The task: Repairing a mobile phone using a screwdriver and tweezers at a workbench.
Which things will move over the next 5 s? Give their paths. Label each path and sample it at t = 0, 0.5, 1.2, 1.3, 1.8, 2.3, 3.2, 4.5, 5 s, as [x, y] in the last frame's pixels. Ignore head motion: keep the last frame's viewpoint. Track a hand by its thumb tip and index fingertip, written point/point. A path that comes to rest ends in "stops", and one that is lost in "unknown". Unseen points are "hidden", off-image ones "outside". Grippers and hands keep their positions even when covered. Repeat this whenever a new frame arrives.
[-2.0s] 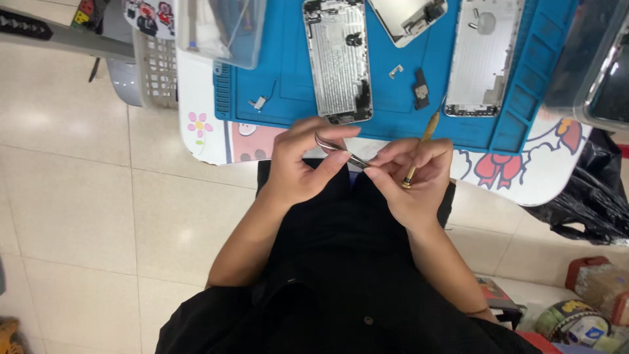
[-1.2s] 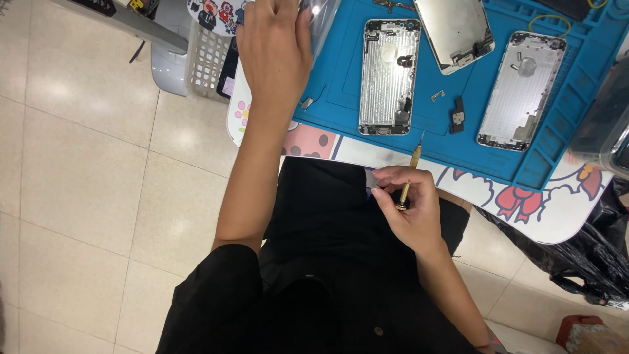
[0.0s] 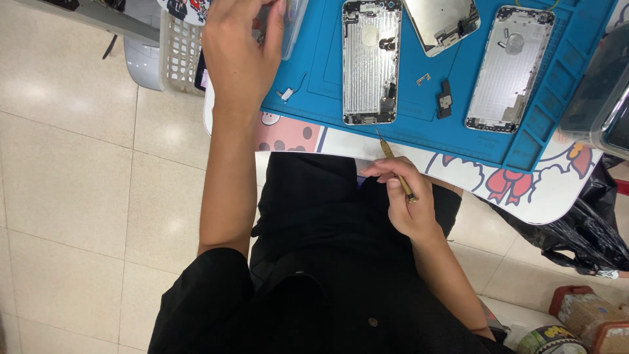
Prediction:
gold precision screwdriver: [395, 167] [434, 152] [417, 120] [417, 120] [414, 129] [399, 125] hidden [391, 129] [422, 127]
left hand: [280, 1]/outside [370, 127]/[386, 87] [373, 147]/[380, 98] [374, 150]/[381, 98] [375, 146]/[381, 99] stops
right hand: [390, 176]/[380, 162] [438, 154]/[420, 142] [406, 113]/[398, 119] [407, 112]/[398, 119] [388, 122]/[392, 118] [391, 128]/[413, 123] [385, 133]/[394, 119] [394, 137]/[391, 119] [412, 131]/[420, 119]

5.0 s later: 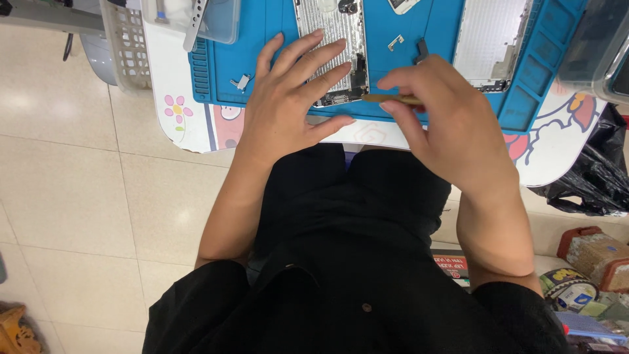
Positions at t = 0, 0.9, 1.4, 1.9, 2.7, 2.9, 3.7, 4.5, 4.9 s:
gold precision screwdriver: [393, 99] [434, 81] [439, 82] [457, 84] [431, 109] [399, 116] [365, 99] [353, 105] [356, 106]
left hand: [352, 124]/[347, 73] [391, 118]/[394, 79] [392, 107]/[397, 70] [392, 106]/[401, 68] [349, 120]/[344, 59] [351, 123]/[343, 62] stops
right hand: [382, 104]/[390, 90] [441, 73]/[441, 70] [446, 73]/[444, 72] [479, 76]/[468, 80] [418, 108]/[430, 102] [404, 115]/[396, 106] [348, 97]/[351, 97] [332, 103]/[346, 101] [334, 103]/[348, 101]

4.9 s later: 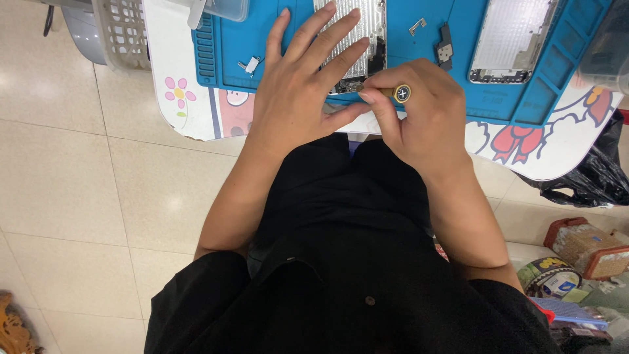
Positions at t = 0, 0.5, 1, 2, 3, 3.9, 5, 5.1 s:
gold precision screwdriver: [384, 92] [383, 95] [387, 95] [376, 93] [385, 75] hidden hidden hidden
right hand: [360, 88]/[376, 86] [358, 92]/[373, 90] [364, 90]/[377, 90] [353, 96]/[366, 90] [381, 99]/[355, 70] [353, 112]/[348, 78] [375, 88]/[345, 72] [378, 93]/[350, 64]

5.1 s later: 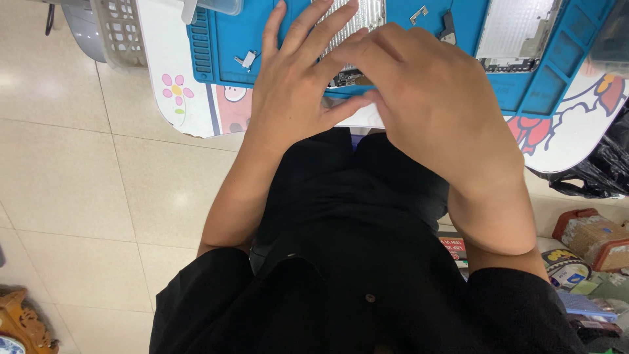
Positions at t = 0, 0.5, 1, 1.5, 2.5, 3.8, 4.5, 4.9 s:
gold precision screwdriver: hidden hidden hidden [387, 76] [463, 63] [464, 62] [473, 57] [475, 58]
left hand: [369, 105]/[359, 45] [363, 103]/[361, 43] [365, 100]/[359, 47] [370, 99]/[359, 43] [371, 103]/[367, 36] [416, 92]/[432, 34] [417, 87]/[428, 36] [412, 84]/[427, 26]
right hand: [374, 86]/[344, 56] [360, 88]/[349, 58] [354, 101]/[336, 54] [359, 80]/[360, 43] [479, 49]/[468, 58] [469, 53]/[467, 55] [487, 49]/[480, 53] [490, 49]/[480, 53]

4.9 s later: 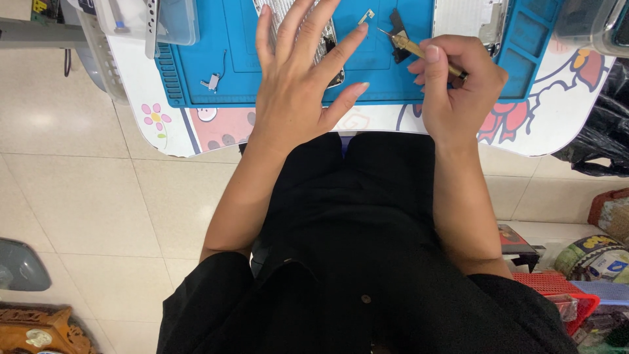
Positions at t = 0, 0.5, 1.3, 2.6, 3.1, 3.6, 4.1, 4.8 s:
gold precision screwdriver: [423, 53] [411, 60] [351, 73] [353, 76] [338, 93] hidden hidden [305, 97]
left hand: [365, 86]/[364, 31] [335, 97]/[313, 29] [316, 103]/[296, 42] [321, 103]/[303, 40] [319, 101]/[303, 40] [320, 104]/[302, 42] [317, 104]/[303, 45] [322, 103]/[303, 43]
right hand: [433, 43]/[429, 47] [405, 63]/[418, 55] [341, 71]/[341, 70] [337, 74]/[340, 73] [320, 96]/[327, 86] [300, 93]/[322, 91] [306, 95]/[312, 82] [315, 95]/[284, 61]

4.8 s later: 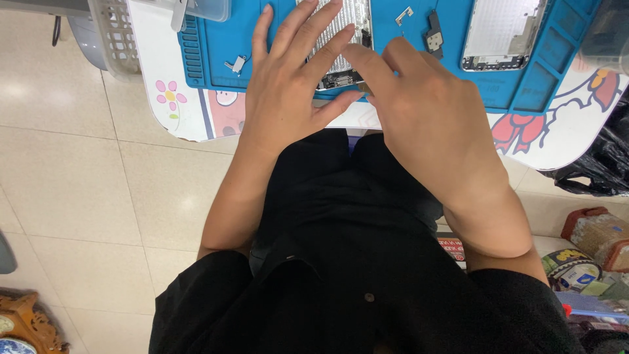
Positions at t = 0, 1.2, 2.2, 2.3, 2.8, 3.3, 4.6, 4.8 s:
gold precision screwdriver: [366, 88] [377, 92] [451, 80] [450, 76] [446, 69] [442, 61] stops
left hand: [358, 97]/[351, 32] [360, 92]/[351, 32] [359, 96]/[353, 38] [361, 97]/[358, 39] [398, 108]/[400, 43] [401, 101]/[396, 28] [395, 102]/[402, 34] [387, 100]/[395, 31]
right hand: [374, 88]/[353, 48] [374, 99]/[365, 59] [444, 79]/[454, 66] [446, 70]/[456, 64] [446, 61]/[457, 60] [443, 52]/[452, 50] [453, 55]/[456, 63] [455, 55]/[457, 60]

